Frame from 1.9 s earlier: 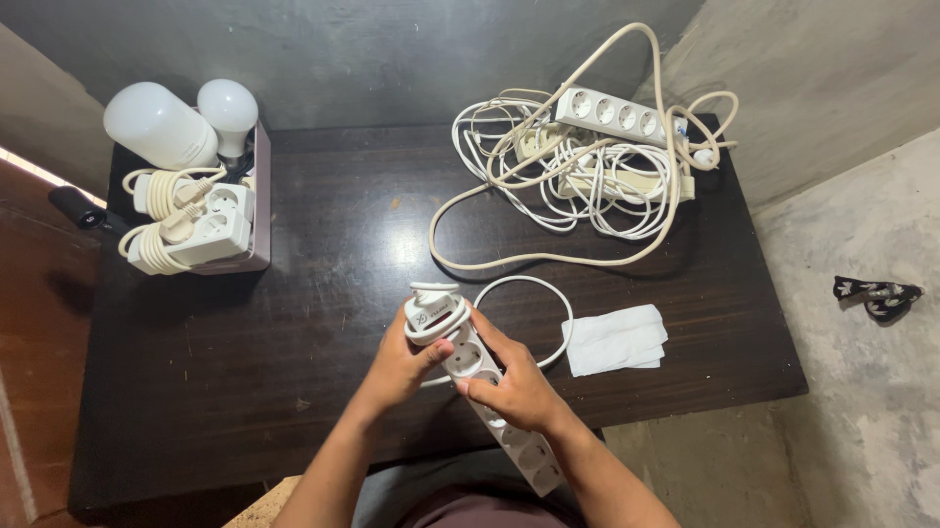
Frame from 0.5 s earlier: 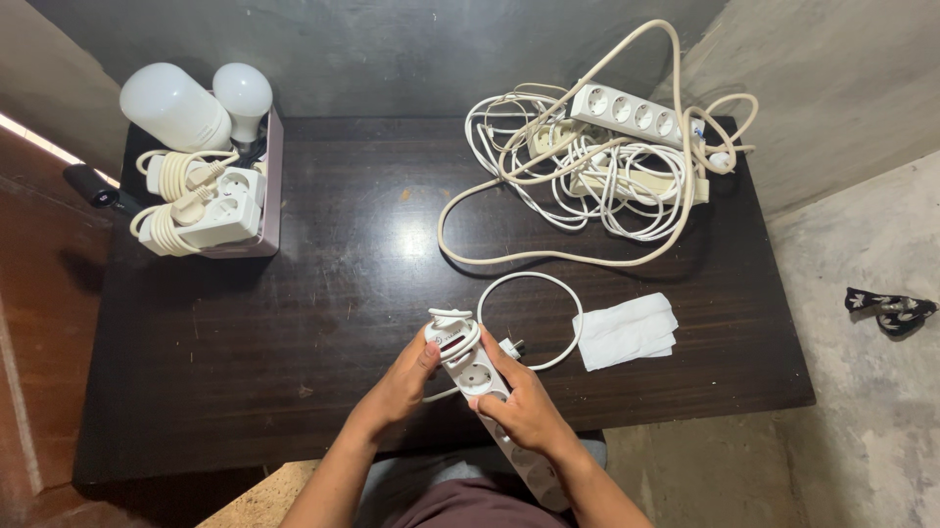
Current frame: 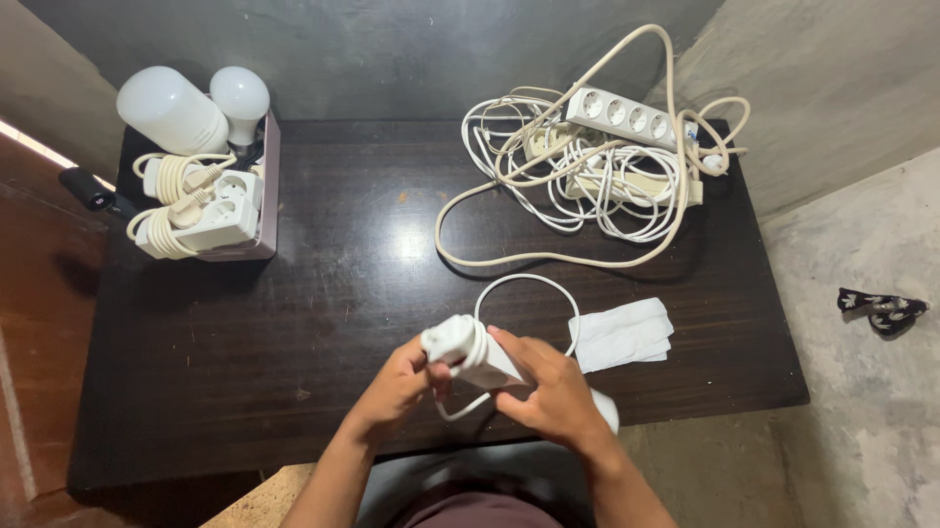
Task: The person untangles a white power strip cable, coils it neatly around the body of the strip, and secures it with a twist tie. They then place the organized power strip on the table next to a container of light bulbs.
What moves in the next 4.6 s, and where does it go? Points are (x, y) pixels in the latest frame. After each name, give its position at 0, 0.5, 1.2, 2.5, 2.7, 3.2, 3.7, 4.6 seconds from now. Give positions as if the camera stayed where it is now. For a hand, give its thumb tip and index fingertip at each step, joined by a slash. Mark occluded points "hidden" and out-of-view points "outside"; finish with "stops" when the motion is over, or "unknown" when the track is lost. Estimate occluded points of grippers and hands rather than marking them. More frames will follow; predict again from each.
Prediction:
long white six-socket power strip with cable: (511, 370) (524, 309) (533, 288) (594, 350) (586, 387) (485, 406) (465, 404) (477, 403)
left hand: (448, 368)/(466, 342) (491, 402)/(492, 348) (508, 416)/(536, 401) (479, 404)/(488, 375) (460, 377)/(462, 346) (418, 337)/(441, 310) (442, 338)/(448, 290) (434, 297)/(473, 282)
right hand: (501, 394)/(492, 327) (528, 352)/(535, 305) (502, 340)/(518, 321) (535, 402)/(540, 336) (517, 418)/(529, 351) (487, 396)/(480, 357) (485, 360)/(490, 313) (507, 319)/(494, 282)

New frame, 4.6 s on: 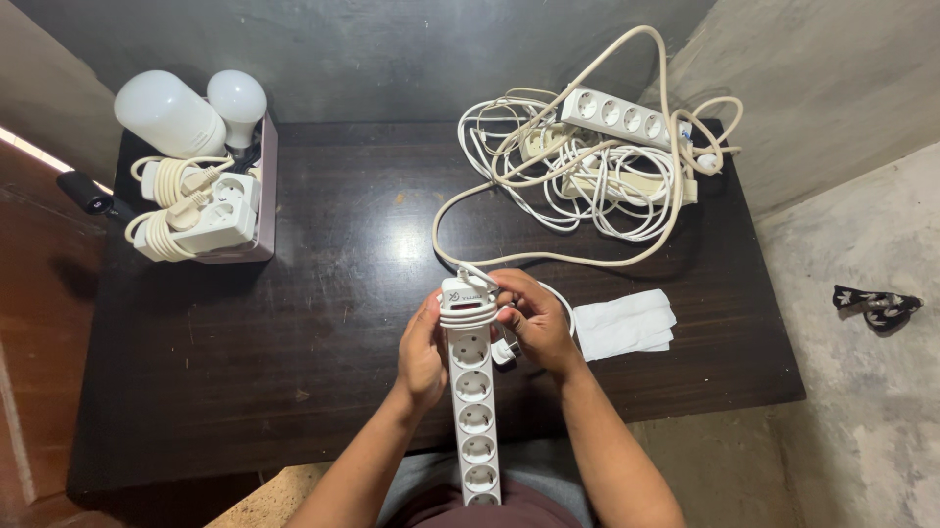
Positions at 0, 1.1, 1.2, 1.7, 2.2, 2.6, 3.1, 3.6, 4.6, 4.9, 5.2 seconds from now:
long white six-socket power strip with cable: (474, 402) (480, 377) (483, 375) (519, 371) (520, 361) (504, 361) (461, 299) (442, 302) (433, 383) stops
left hand: (430, 297)/(469, 282) (452, 314)/(468, 274) (453, 323)/(473, 280) (439, 338)/(469, 285) (478, 352)/(477, 308) (473, 328)/(467, 312) (417, 306)/(412, 288) (411, 308)/(389, 286) (429, 356)/(417, 297) (407, 346)/(421, 299) (406, 328)/(417, 287)
right hand: (503, 318)/(490, 282) (492, 340)/(491, 281) (470, 354)/(498, 272) (516, 371)/(499, 289) (508, 359)/(503, 288) (486, 354)/(492, 287) (440, 428)/(441, 382) (481, 370)/(478, 368) (526, 329)/(517, 351) (528, 324)/(518, 344) (521, 316)/(510, 335)

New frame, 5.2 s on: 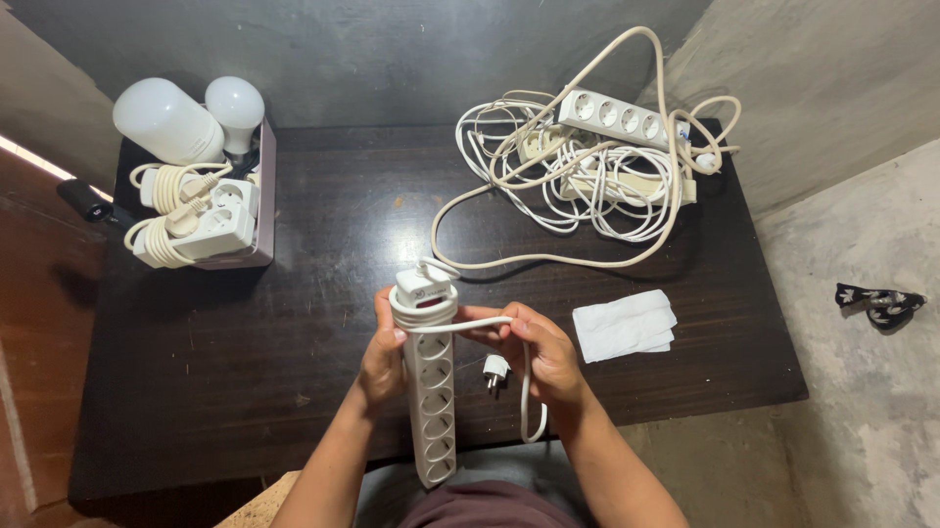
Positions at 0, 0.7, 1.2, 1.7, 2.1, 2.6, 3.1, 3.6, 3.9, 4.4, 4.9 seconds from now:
long white six-socket power strip with cable: (432, 381) (422, 408) (437, 410) (439, 415) (452, 411) (463, 403) (477, 384) (539, 366) (548, 362) (514, 378) (509, 388)
left hand: (404, 330)/(415, 290) (391, 324)/(449, 327) (416, 317)/(478, 317) (429, 323)/(492, 329) (437, 319)/(481, 301) (422, 330)/(486, 313) (443, 326)/(467, 276) (476, 316)/(478, 278) (469, 318)/(470, 310) (463, 332)/(447, 331) (459, 334)/(430, 353)
right hand: (518, 317)/(507, 336) (500, 334)/(490, 321) (490, 312)/(488, 297) (481, 315)/(494, 292) (506, 323)/(507, 289) (501, 307)/(499, 289) (469, 367)/(478, 278) (549, 334)/(520, 280) (549, 329)/(533, 264) (501, 355)/(513, 294) (492, 361)/(498, 300)

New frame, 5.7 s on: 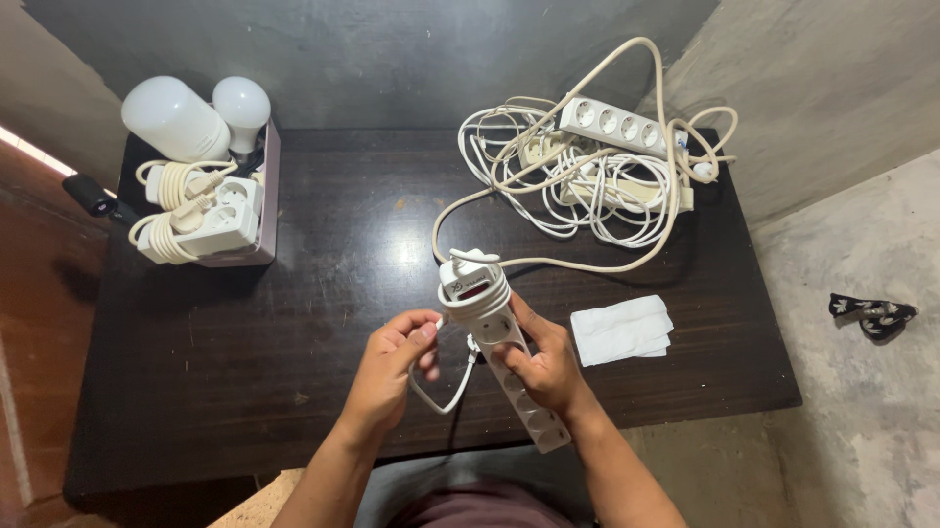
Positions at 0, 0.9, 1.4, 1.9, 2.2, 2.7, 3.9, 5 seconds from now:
long white six-socket power strip with cable: (508, 364) (458, 334) (456, 351) (432, 372) (426, 377) (435, 401) (447, 412) (470, 425)
left hand: (430, 327)/(444, 323) (448, 311)/(438, 292) (451, 318)/(436, 292) (452, 356)/(427, 310) (445, 338)/(427, 301) (427, 326)/(436, 312) (424, 328)/(434, 273) (459, 357)/(466, 288)
right hand: (499, 349)/(504, 287) (442, 393)/(448, 380) (482, 382)/(493, 386) (505, 369)/(506, 380) (517, 349)/(510, 362) (511, 336)/(503, 331) (496, 327)/(495, 313) (515, 359)/(539, 313)

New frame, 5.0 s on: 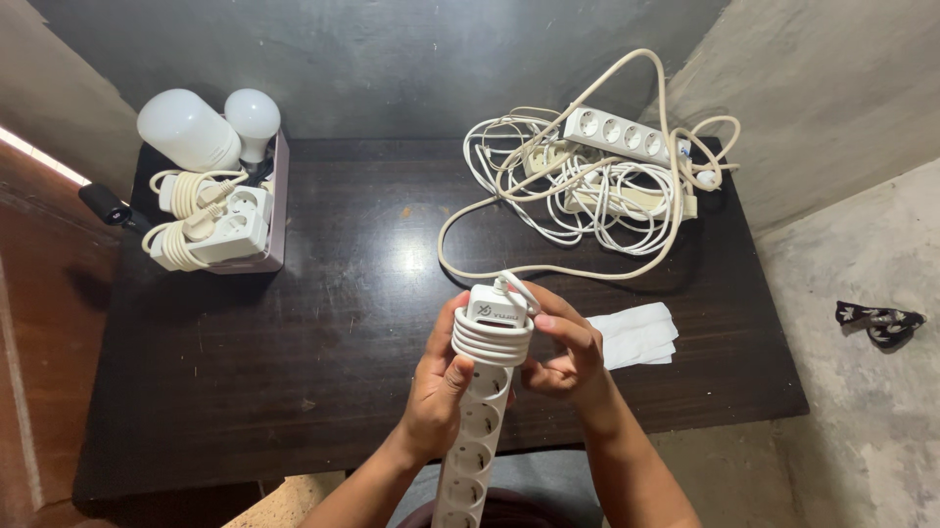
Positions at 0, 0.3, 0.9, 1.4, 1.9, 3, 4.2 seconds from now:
long white six-socket power strip with cable: (476, 427) (474, 426) (476, 412) (509, 395) (534, 391) (490, 373) (540, 346)
left hand: (465, 359)/(470, 293) (464, 355)/(463, 290) (448, 344)/(444, 276) (457, 359)/(440, 274) (457, 341)/(463, 322) (478, 349)/(473, 322) (495, 449)/(518, 359)
right hand: (519, 361)/(542, 316) (515, 361)/(532, 319) (515, 334)/(516, 318) (482, 401)/(509, 286) (509, 395)/(517, 292) (476, 406)/(501, 309) (554, 359)/(546, 325)

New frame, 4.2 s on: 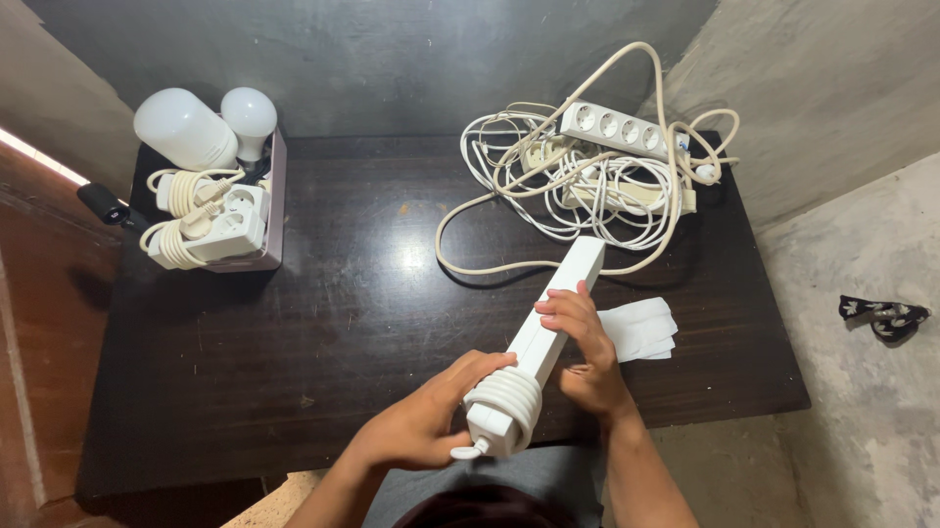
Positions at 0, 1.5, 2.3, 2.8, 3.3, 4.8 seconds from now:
long white six-socket power strip with cable: (538, 342) (479, 416) (479, 412) (479, 427) (457, 409) (460, 402)
left hand: (491, 445)/(515, 355) (465, 420)/(457, 356) (472, 435)/(450, 368) (452, 446)/(445, 372) (429, 394)/(413, 338) (422, 396)/(414, 349)
right hand: (552, 355)/(543, 321) (513, 455)/(482, 411) (492, 433)/(495, 395) (506, 474)/(486, 430) (478, 462)/(476, 413) (496, 449)/(492, 397)

